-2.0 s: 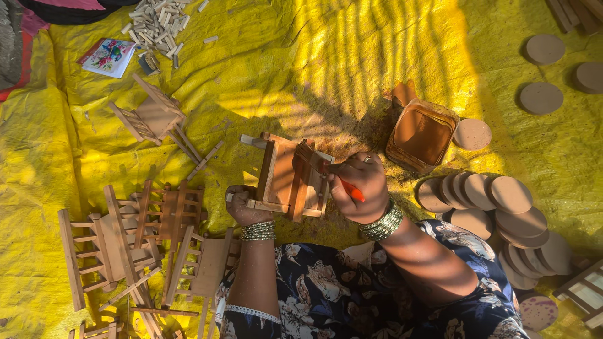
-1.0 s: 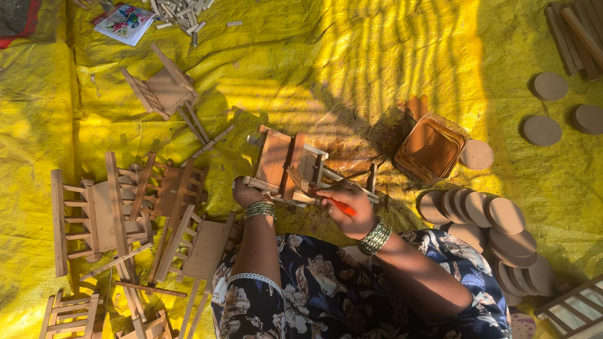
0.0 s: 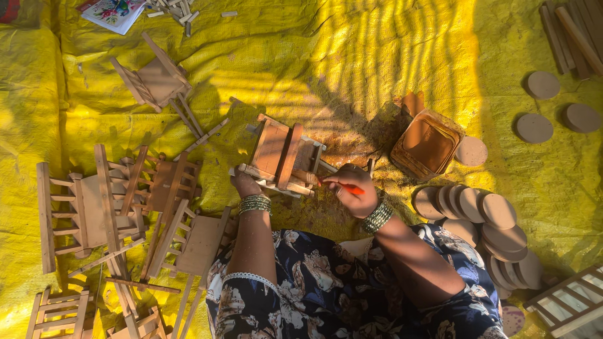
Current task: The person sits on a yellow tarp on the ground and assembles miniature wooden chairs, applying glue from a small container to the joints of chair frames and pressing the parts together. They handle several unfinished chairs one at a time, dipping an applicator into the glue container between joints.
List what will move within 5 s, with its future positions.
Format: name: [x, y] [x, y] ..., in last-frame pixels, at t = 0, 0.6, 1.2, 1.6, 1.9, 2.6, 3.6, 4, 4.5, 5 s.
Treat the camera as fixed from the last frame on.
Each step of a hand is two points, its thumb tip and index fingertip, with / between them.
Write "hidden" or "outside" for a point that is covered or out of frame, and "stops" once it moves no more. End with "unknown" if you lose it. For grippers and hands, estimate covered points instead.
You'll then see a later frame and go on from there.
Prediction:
miniature wooden cart frame: [285, 156] [289, 155] [287, 152] [290, 159] [288, 141] [283, 143] [269, 165] [262, 157] [268, 159] [270, 159]
orange-handled paintbrush: [330, 183] [351, 170] [413, 163] [451, 156] [459, 153] [385, 162] [357, 155] [353, 148] [360, 140] [342, 149]
left hand: [235, 158]/[242, 162] [244, 161]/[249, 164] [240, 165]/[245, 165] [240, 174]/[231, 170] [241, 155]/[235, 155] [235, 154]/[228, 153] [220, 177]/[215, 168] [209, 162]/[211, 156] [214, 162]/[218, 162] [215, 166]/[219, 160]
right hand: [333, 188]/[327, 183] [348, 169]/[346, 162] [395, 149]/[392, 145] [444, 150]/[447, 151] [478, 146]/[475, 146] [402, 165]/[392, 159] [363, 152]/[353, 148] [364, 152]/[356, 141] [372, 150]/[366, 144] [360, 156]/[354, 148]

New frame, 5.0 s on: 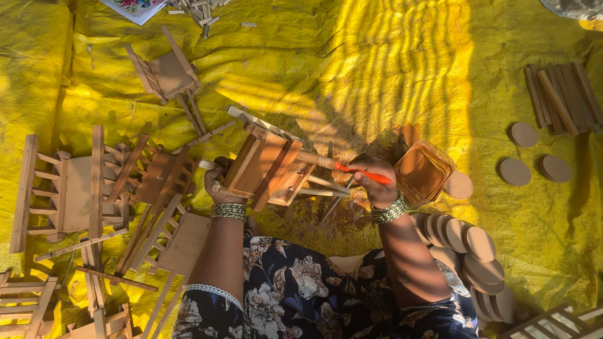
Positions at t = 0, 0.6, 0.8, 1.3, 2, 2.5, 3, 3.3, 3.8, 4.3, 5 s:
miniature wooden cart frame: [269, 167] [260, 163] [260, 163] [262, 166] [254, 166] [259, 155] [272, 163] [270, 167] [248, 173] [240, 167] [255, 163]
orange-handled paintbrush: [343, 167] [312, 188] [312, 187] [316, 178] [354, 162] [298, 216] [314, 204] [314, 200] [292, 186] [294, 189] [320, 190]
left hand: [215, 166]/[219, 161] [206, 167]/[212, 165] [209, 166]/[216, 161] [211, 170]/[216, 164] [202, 167]/[210, 162] [211, 167]/[219, 164] [221, 172]/[223, 170] [218, 174]/[220, 171] [206, 165]/[228, 150] [188, 171]/[211, 149] [200, 179]/[205, 175]
right hand: [359, 175]/[354, 167] [319, 202]/[317, 192] [322, 195]/[318, 186] [318, 190]/[318, 180] [364, 164]/[361, 159] [297, 217]/[305, 221] [313, 211]/[312, 206] [311, 202]/[309, 201] [292, 205]/[295, 188] [295, 201]/[294, 191] [325, 204]/[323, 194]

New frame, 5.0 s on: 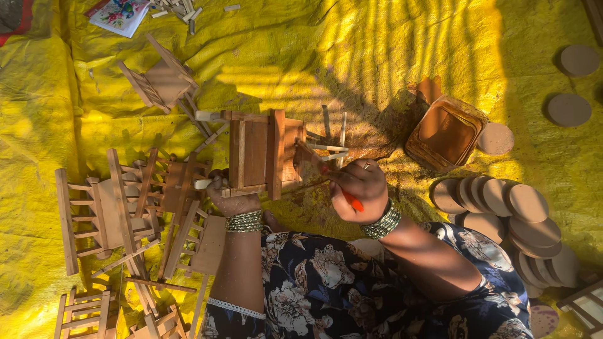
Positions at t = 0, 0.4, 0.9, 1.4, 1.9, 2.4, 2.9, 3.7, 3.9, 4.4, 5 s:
miniature wooden cart frame: [266, 153] [283, 142] [300, 136] [314, 139] [304, 137] [299, 135] [296, 135] [285, 135] [286, 136] stops
orange-handled paintbrush: [329, 173] [338, 193] [354, 170] [376, 154] [347, 169] [345, 189] [337, 201] [336, 190] [348, 176] [348, 180] [485, 141]
left hand: [215, 179]/[219, 174] [236, 160]/[232, 160] [251, 155]/[251, 156] [265, 159]/[262, 156] [252, 156]/[252, 155] [247, 156]/[249, 154] [243, 156]/[242, 154] [234, 157]/[235, 157] [234, 156]/[235, 156] [240, 151]/[242, 152] [236, 162]/[237, 159]
right hand: [336, 187]/[332, 176] [340, 199]/[333, 188] [360, 179]/[354, 172] [383, 158]/[380, 156] [355, 177]/[353, 167] [343, 196]/[337, 188] [340, 203]/[337, 198] [346, 196]/[340, 192] [359, 177]/[354, 179] [353, 190]/[351, 187] [479, 133]/[474, 133]

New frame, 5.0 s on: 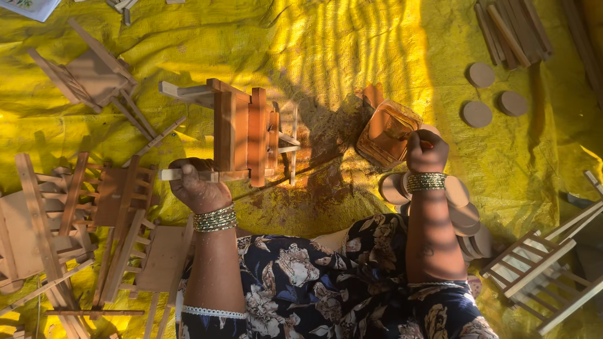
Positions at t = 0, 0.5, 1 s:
miniature wooden cart frame: [245, 134] [256, 139] [253, 127]
orange-handled paintbrush: [417, 141] [413, 141] [320, 169]
left hand: [188, 165]/[187, 163] [200, 164]/[197, 162] [208, 155]/[203, 155]
right hand: [413, 134]/[409, 134] [426, 132]/[420, 134] [342, 173]/[339, 175]

